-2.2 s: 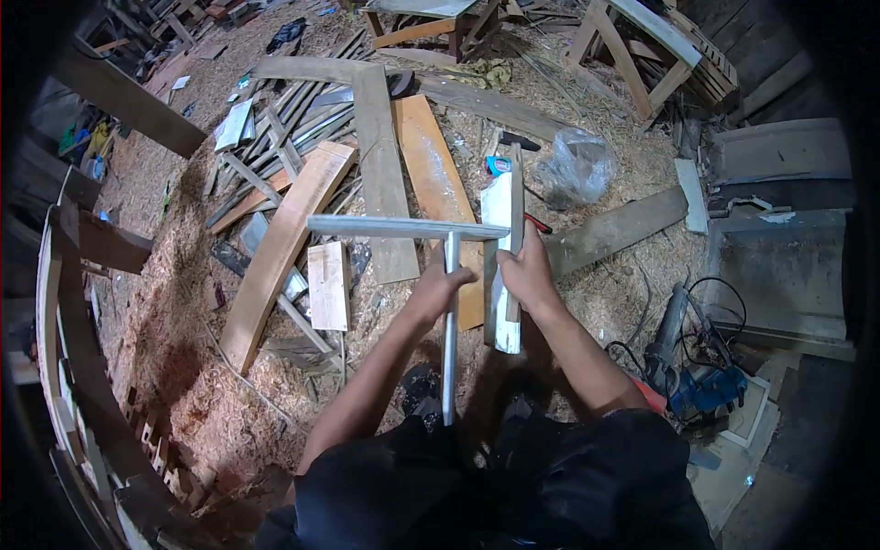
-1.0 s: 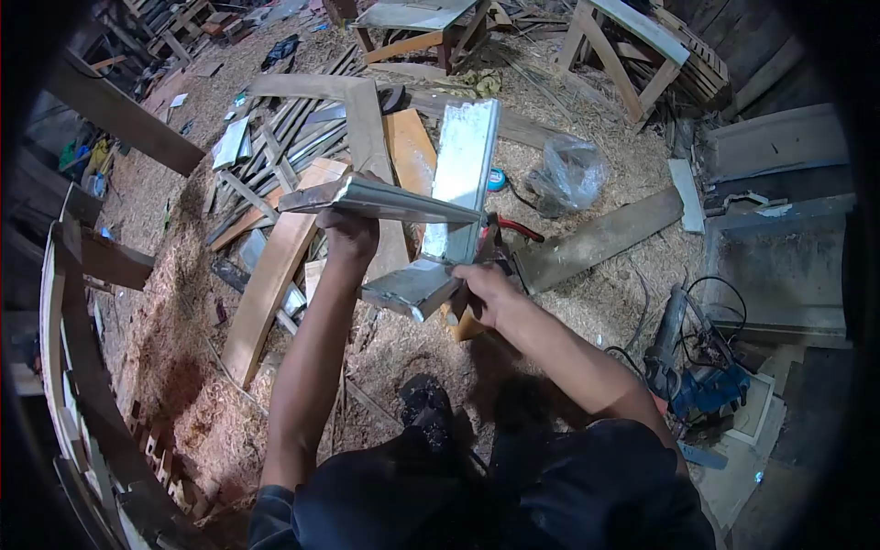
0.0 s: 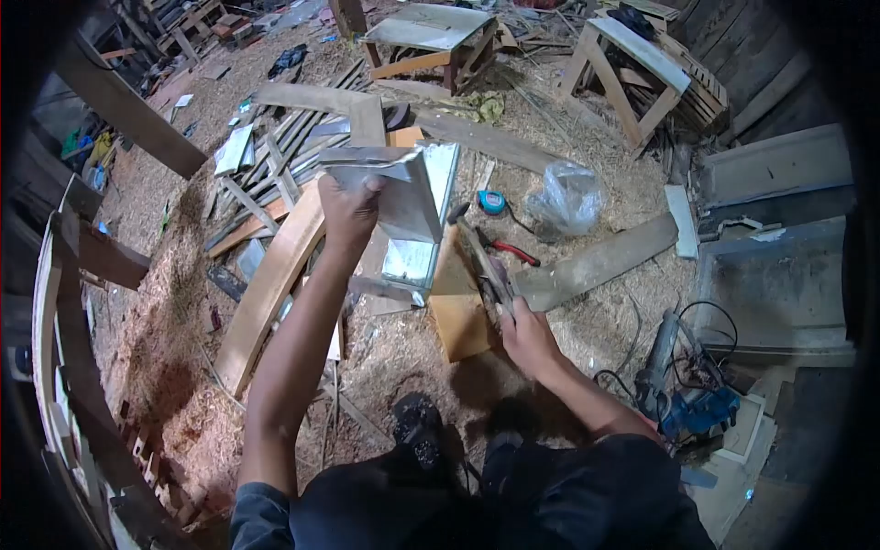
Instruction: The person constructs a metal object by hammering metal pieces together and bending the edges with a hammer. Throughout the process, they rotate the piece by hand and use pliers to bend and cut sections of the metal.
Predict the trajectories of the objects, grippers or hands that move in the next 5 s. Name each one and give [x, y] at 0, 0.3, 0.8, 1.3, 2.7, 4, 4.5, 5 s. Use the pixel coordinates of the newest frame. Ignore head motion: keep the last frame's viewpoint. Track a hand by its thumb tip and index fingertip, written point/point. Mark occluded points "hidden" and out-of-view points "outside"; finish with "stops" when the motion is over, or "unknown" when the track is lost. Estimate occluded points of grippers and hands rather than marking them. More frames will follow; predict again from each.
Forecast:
wooden-handled hammer: [484, 264] [485, 270] [494, 291] [498, 202] [472, 270] [489, 259] [476, 238] [478, 212]
white T-shaped joined boards: [413, 250] [414, 254] [411, 270] [402, 289] [415, 253] [374, 249] [373, 238] [386, 269]
short white plank: [389, 190] [388, 186] [348, 175] [369, 189] [473, 178] stops
left hand: [375, 170]/[372, 151] [390, 179]/[388, 164] [287, 149]/[326, 148] [276, 169]/[307, 144] [345, 220]/[368, 249] [296, 180]/[342, 210] [332, 132]/[360, 166] [331, 175]/[347, 214]
right hand: [504, 303]/[509, 286] [500, 298]/[507, 296] [508, 330]/[516, 330] [473, 258]/[478, 253] [481, 324]/[483, 313] [498, 321]/[505, 308] [458, 324]/[485, 295] [442, 297]/[465, 273]

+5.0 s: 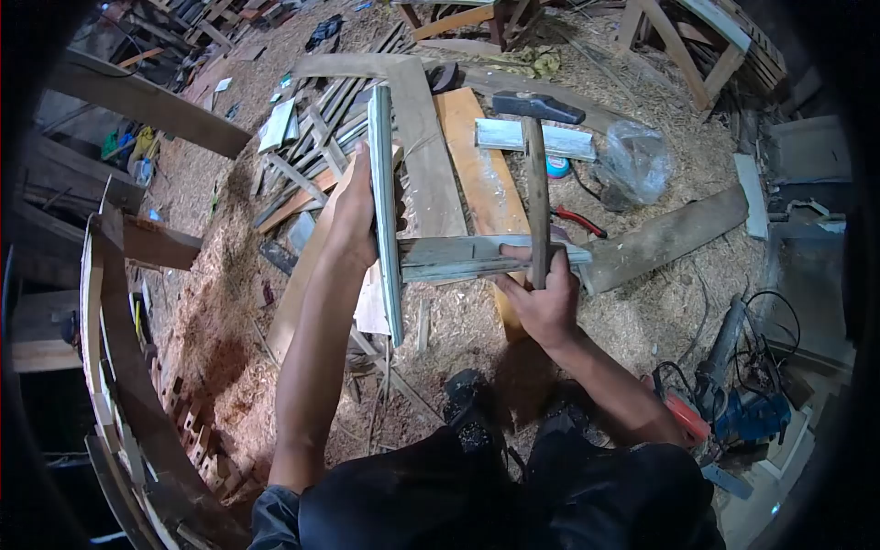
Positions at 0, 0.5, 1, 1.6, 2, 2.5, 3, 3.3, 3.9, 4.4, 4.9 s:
wooden-handled hammer: [536, 179] [541, 173] [567, 161] [578, 157] [560, 157] [568, 163] [571, 158] [560, 155] [492, 249] [524, 219] [520, 256]
white T-shaped joined boards: [426, 250] [406, 236] [426, 198] [507, 175] [503, 164] [497, 157] [501, 164] [430, 180] [449, 229] [465, 242] [459, 203]
left hand: [363, 145]/[385, 187] [373, 148]/[394, 167] [420, 163]/[423, 155] [507, 152]/[499, 145] [495, 147]/[503, 151] [476, 192]/[490, 158] [471, 173]/[485, 182] [375, 165]/[409, 150] [399, 207]/[429, 195] [470, 283]/[430, 224] [457, 245]/[414, 196]
right hand: [496, 277]/[521, 250] [491, 271]/[519, 247] [551, 240]/[552, 230] [557, 220]/[567, 209] [548, 207]/[547, 203] [551, 188]/[546, 190] [569, 195]/[561, 204] [560, 244]/[559, 234] [540, 248]/[537, 237] [535, 262]/[543, 244] [533, 308]/[539, 302]

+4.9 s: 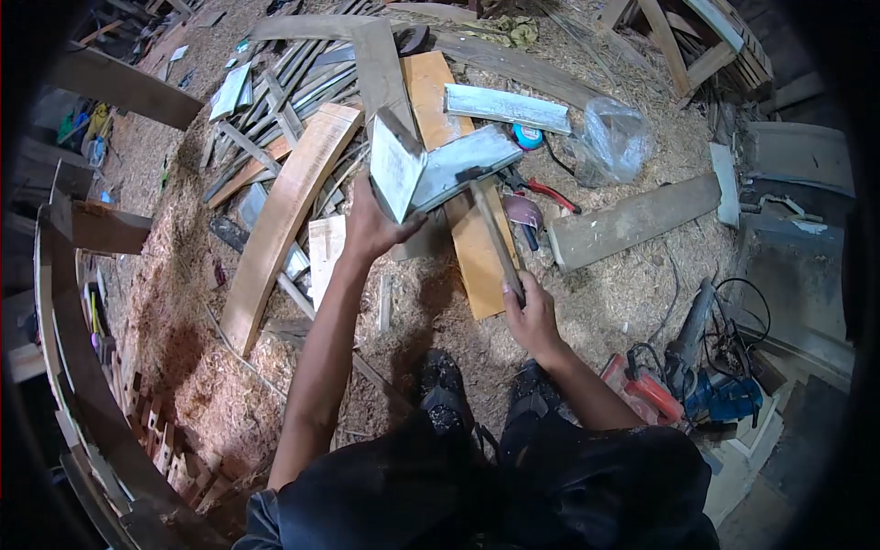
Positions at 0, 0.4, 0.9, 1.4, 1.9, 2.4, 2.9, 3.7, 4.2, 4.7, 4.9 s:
wooden-handled hammer: [492, 231] [494, 207] [491, 199] [483, 202] [426, 149] [398, 154] [402, 153] [497, 256] [493, 207] [437, 175] [435, 166]
white T-shaped joined boards: [429, 172] [429, 177] [423, 172] [418, 174] [408, 177] [401, 186] [412, 201] [433, 199] [429, 198] [425, 214] [422, 213]
left hand: [424, 217]/[377, 164] [427, 218]/[389, 160] [414, 211]/[375, 161] [406, 218]/[377, 157] [397, 207]/[371, 162] [377, 198]/[363, 175] [383, 196]/[383, 187] [412, 238]/[386, 180] [410, 217]/[393, 181] [392, 211]/[399, 218] [392, 215]/[402, 216]
right hand: [507, 286]/[512, 280] [514, 273]/[525, 236] [518, 267]/[526, 228] [491, 262]/[506, 248] [432, 215]/[447, 186] [410, 209]/[424, 186] [424, 203]/[433, 186] [508, 308]/[514, 289] [487, 280]/[510, 271] [471, 217]/[482, 197] [473, 210]/[485, 194]

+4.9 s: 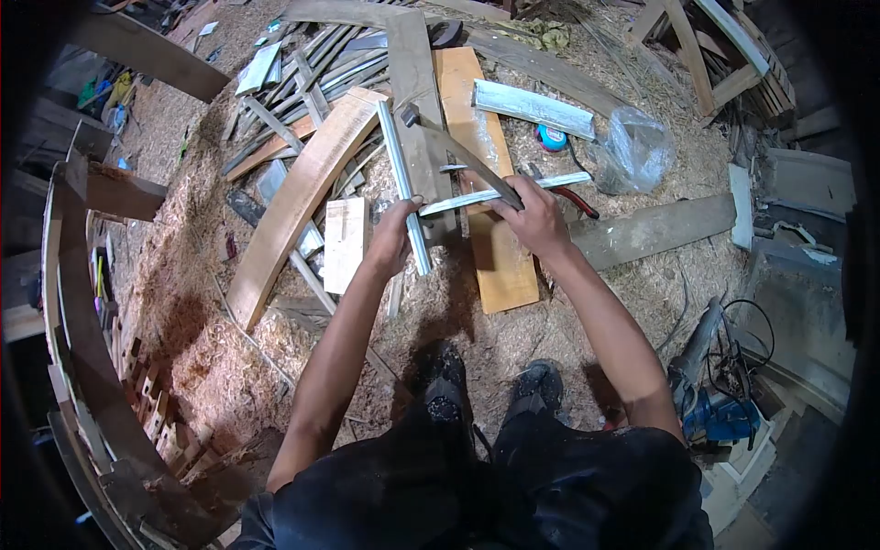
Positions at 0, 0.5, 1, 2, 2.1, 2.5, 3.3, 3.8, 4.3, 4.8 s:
wooden-handled hammer: [461, 155] [465, 167] [475, 169] [487, 170] [489, 176] [510, 225] [502, 229] [506, 232] [444, 186] [464, 164]
white T-shaped joined boards: [443, 201] [445, 202] [457, 192] [457, 218] [457, 218] [450, 203] stops
left hand: [413, 200]/[422, 203] [418, 214]/[418, 190] [425, 222]/[395, 172] [444, 207]/[453, 210] [444, 209]/[446, 209] [441, 210]/[446, 207] [396, 208]/[379, 204] [419, 223]/[413, 199] [415, 228]/[418, 211] [442, 234]/[421, 191]
right hand: [494, 202]/[507, 188] [497, 217]/[511, 198] [491, 223]/[507, 200] [481, 232]/[500, 226] [484, 237]/[499, 229] [515, 289]/[519, 279] [514, 279]/[522, 271] [512, 283]/[528, 271] [491, 224]/[496, 204] [498, 210]/[508, 193]

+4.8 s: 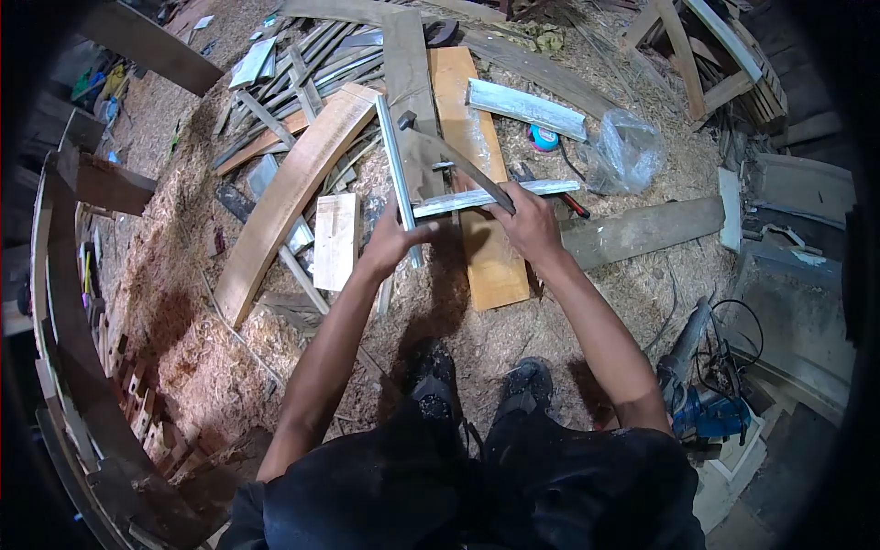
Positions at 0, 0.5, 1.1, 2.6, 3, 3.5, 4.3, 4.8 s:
wooden-handled hammer: [458, 161] [467, 167] [484, 167] [548, 75] [559, 128] [514, 225] [515, 224] [543, 219]
white T-shaped joined boards: [440, 199] [446, 195] [453, 192] [476, 165] [475, 176] [467, 186] [474, 186] [503, 175]
left hand: [435, 230]/[413, 187] [436, 220]/[398, 168] [448, 216]/[413, 167] [468, 250]/[472, 261] [481, 167]/[481, 164] [464, 173]/[467, 177] [471, 171]/[471, 175] [496, 167]/[495, 163]
right hand: [491, 207]/[501, 190] [492, 216]/[507, 193] [501, 221]/[514, 198] [506, 132]/[516, 120] [545, 180]/[548, 175] [527, 281]/[536, 256] [531, 279]/[537, 260] [549, 271]/[559, 251]

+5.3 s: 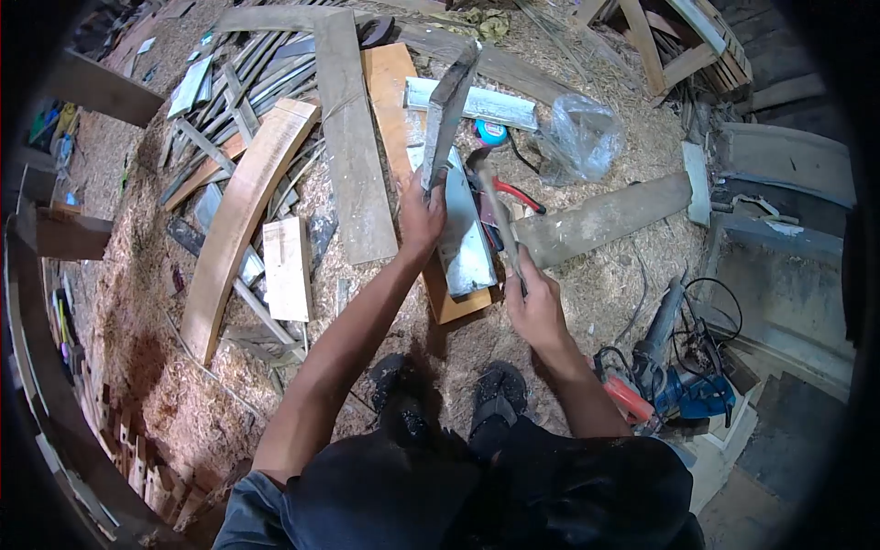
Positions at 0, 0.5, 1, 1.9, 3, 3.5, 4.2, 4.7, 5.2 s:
wooden-handled hammer: [499, 214] [487, 224] [520, 214] [513, 227] [498, 260] [535, 242] [514, 241] [473, 260] [505, 212]
white T-shaped joined boards: [454, 176] [454, 177] [430, 184] [406, 218] [414, 227] [407, 225] [402, 233] [400, 234] [393, 213]
left hand: [439, 177]/[436, 169] [445, 177]/[442, 166] [418, 180]/[429, 187] [403, 175]/[391, 161] [404, 189]/[404, 182] [393, 190]/[392, 185] [384, 196]/[386, 195] [386, 194]/[387, 191] [378, 196]/[390, 206]
right hand: [512, 272]/[519, 247] [508, 279]/[515, 256] [480, 275]/[508, 261] [533, 272]/[539, 268] [534, 311]/[539, 308] [547, 309]/[548, 301] [533, 316]/[541, 301] [525, 302]/[529, 293] [521, 269]/[524, 263]

